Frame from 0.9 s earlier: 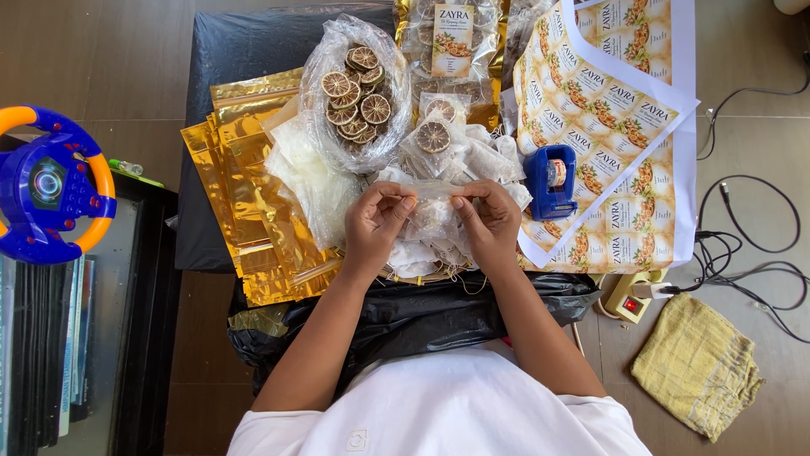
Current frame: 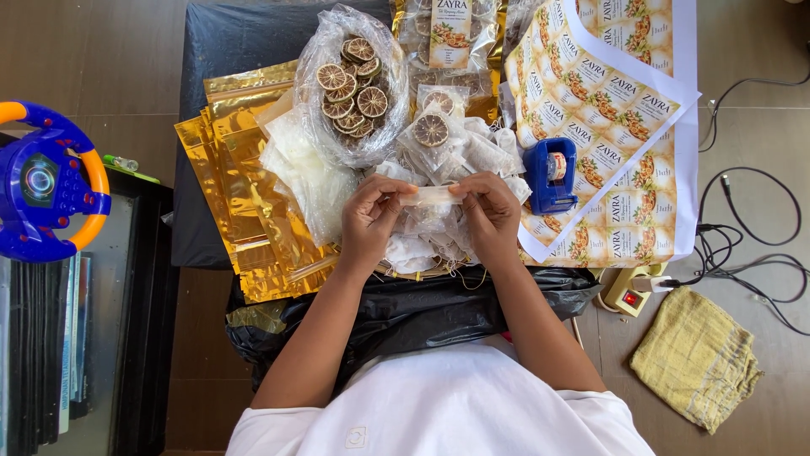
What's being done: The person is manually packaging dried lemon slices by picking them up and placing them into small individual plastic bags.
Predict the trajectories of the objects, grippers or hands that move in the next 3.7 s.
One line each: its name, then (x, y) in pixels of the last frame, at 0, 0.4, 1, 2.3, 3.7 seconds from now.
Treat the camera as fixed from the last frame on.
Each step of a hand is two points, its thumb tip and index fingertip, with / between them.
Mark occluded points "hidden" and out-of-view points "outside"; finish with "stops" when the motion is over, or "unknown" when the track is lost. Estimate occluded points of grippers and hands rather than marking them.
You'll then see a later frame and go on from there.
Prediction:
left hand: (406, 191)/(412, 191) (407, 191)/(419, 195) (404, 190)/(418, 201) (425, 211)/(412, 165) (443, 206)/(441, 172)
right hand: (460, 186)/(452, 188) (464, 185)/(452, 195) (464, 185)/(453, 199) (444, 203)/(455, 174) (509, 265)/(511, 236)

